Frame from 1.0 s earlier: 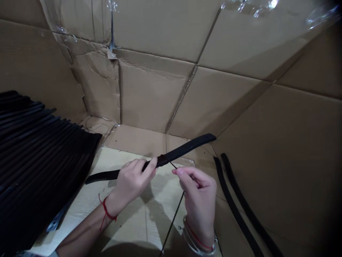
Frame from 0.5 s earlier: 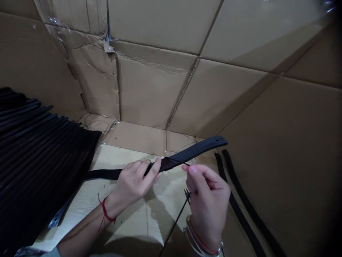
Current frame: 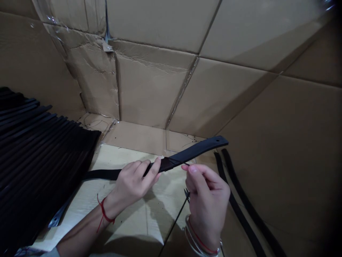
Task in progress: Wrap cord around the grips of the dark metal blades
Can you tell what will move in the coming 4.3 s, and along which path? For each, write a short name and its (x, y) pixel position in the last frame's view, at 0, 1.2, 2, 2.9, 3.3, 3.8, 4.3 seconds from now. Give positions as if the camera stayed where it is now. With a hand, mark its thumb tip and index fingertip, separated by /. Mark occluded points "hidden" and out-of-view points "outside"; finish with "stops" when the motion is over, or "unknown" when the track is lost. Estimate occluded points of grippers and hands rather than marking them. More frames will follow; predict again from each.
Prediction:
curved dark metal blade: (156, 166) (149, 161) (153, 165) (145, 177) (133, 155) (120, 143) (129, 147)
thin dark cord: (182, 208) (176, 202) (175, 204) (205, 214) (194, 197) (181, 198) (152, 191)
left hand: (156, 172)/(160, 158) (150, 156)/(152, 166) (155, 163)/(149, 176) (145, 178)/(138, 186) (134, 155)/(134, 164) (120, 138)/(123, 146) (132, 143)/(131, 153)
right hand: (191, 164)/(183, 164) (175, 158)/(180, 156) (175, 155)/(172, 161) (200, 171)/(194, 177) (182, 175)/(189, 184) (172, 180)/(193, 193) (140, 171)/(140, 171)

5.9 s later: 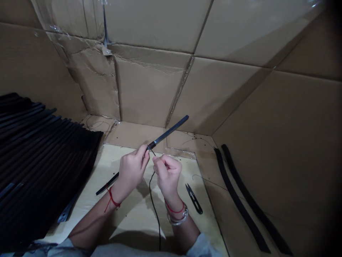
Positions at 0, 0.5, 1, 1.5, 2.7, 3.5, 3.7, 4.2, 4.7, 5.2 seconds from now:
curved dark metal blade: (146, 150) (143, 155) (143, 158) (145, 168) (147, 164) (146, 164) (148, 162) (145, 157) (143, 160) (151, 161)
thin dark cord: (150, 189) (149, 189) (153, 193) (149, 196) (158, 198) (151, 197) (153, 198) (151, 200) (153, 200) (165, 201)
left hand: (147, 152)/(147, 150) (146, 148)/(147, 157) (144, 152)/(146, 164) (146, 160)/(145, 177) (149, 157)/(157, 154) (146, 154)/(149, 173) (153, 160)/(151, 150) (147, 160)/(152, 160) (141, 155)/(147, 167) (157, 161)/(157, 164)
right hand: (154, 155)/(163, 171) (153, 153)/(160, 170) (154, 159)/(161, 181) (147, 168)/(146, 155) (153, 161)/(147, 170) (154, 156)/(150, 167) (156, 154)/(152, 162) (150, 155)/(151, 160) (149, 155)/(153, 154) (155, 154)/(153, 153)

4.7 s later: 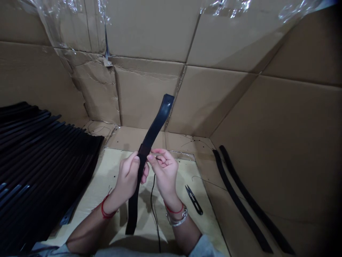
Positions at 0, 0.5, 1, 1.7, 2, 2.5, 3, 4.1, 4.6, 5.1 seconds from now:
curved dark metal blade: (142, 160) (149, 161) (148, 164) (144, 156) (143, 161) (150, 161) (147, 167) (144, 167) (146, 166) (146, 161)
thin dark cord: (152, 196) (162, 196) (161, 196) (158, 193) (160, 192) (167, 195) (164, 196) (164, 199) (165, 191) (163, 189)
left hand: (140, 155)/(146, 166) (155, 160)/(155, 164) (146, 162)/(153, 174) (145, 157)/(144, 162) (142, 151)/(147, 162) (152, 158)/(151, 172) (146, 157)/(146, 179) (143, 158)/(138, 184) (146, 157)/(142, 181) (147, 155)/(148, 172)
right hand: (147, 154)/(151, 154) (153, 153)/(151, 153) (156, 159)/(149, 153) (150, 154)/(145, 150) (150, 156)/(145, 159) (152, 156)/(149, 159) (154, 158)/(154, 161) (153, 167)/(145, 162) (152, 158)/(150, 162) (150, 157)/(148, 158)

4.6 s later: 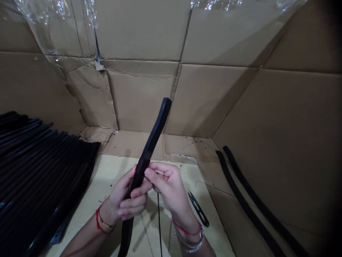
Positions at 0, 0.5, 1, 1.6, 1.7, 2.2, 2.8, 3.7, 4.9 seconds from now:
curved dark metal blade: (139, 176) (139, 170) (141, 172) (139, 173) (139, 175) (145, 167) (142, 178) (137, 178) (137, 172)
thin dark cord: (159, 207) (157, 204) (156, 206) (147, 214) (151, 209) (154, 208) (156, 205) (152, 211) (150, 202)
left hand: (139, 165)/(134, 194) (139, 163)/(142, 182) (142, 160)/(148, 177) (137, 159)/(143, 183) (137, 160)/(145, 183) (145, 163)/(149, 176) (139, 166)/(148, 190) (139, 160)/(143, 187) (136, 157)/(146, 176)
right hand: (143, 167)/(142, 171) (142, 166)/(140, 167) (148, 160)/(149, 165) (144, 165)/(143, 168) (143, 165)/(142, 169) (141, 165)/(138, 163) (144, 171)/(144, 185) (138, 168)/(137, 184) (143, 162)/(141, 170)

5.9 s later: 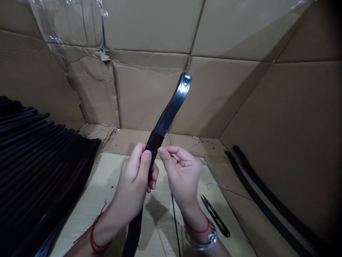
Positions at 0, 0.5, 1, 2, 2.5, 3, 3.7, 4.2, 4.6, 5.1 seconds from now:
curved dark metal blade: (149, 158) (155, 170) (154, 160) (153, 159) (157, 163) (154, 165) (157, 159) (152, 160) (152, 166) (155, 169)
thin dark cord: (174, 207) (172, 203) (179, 202) (175, 203) (182, 204) (176, 205) (177, 207) (177, 208) (178, 208) (185, 212)
left hand: (152, 149)/(156, 160) (154, 152)/(163, 173) (159, 152)/(165, 165) (158, 155)/(163, 161) (164, 162)/(164, 164) (155, 154)/(162, 173) (165, 157)/(160, 176) (150, 149)/(155, 168) (152, 152)/(153, 181) (148, 152)/(149, 185)
right hand: (159, 148)/(161, 155) (160, 157)/(153, 149) (162, 149)/(162, 151) (163, 149)/(161, 147) (164, 154)/(159, 147) (164, 152)/(161, 151) (163, 152)/(153, 150) (158, 153)/(153, 157) (155, 159)/(153, 156) (165, 160)/(166, 168)

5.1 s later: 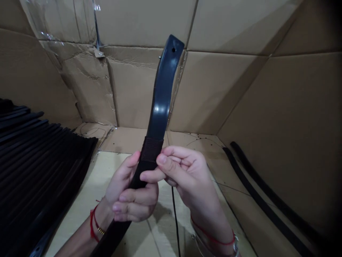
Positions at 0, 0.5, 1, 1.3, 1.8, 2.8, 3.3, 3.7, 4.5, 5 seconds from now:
curved dark metal blade: (147, 164) (151, 165) (151, 164) (152, 160) (151, 163) (151, 160) (145, 163) (150, 162) (148, 155) (158, 159)
thin dark cord: (174, 205) (182, 210) (172, 205) (172, 201) (166, 200) (172, 202) (168, 206) (174, 207) (167, 202) (171, 208)
left hand: (140, 147)/(141, 180) (147, 151)/(156, 182) (148, 148)/(158, 181) (148, 147)/(160, 169) (146, 148)/(158, 182) (148, 144)/(156, 176) (144, 143)/(136, 181) (144, 148)/(156, 181) (148, 145)/(150, 170) (157, 150)/(159, 174)
right hand: (155, 154)/(157, 162) (157, 153)/(159, 163) (158, 149)/(160, 155) (160, 145)/(160, 149) (157, 150)/(146, 150) (155, 149)/(155, 163) (152, 151)/(151, 159) (157, 152)/(153, 161) (154, 144)/(150, 148) (159, 144)/(155, 143)

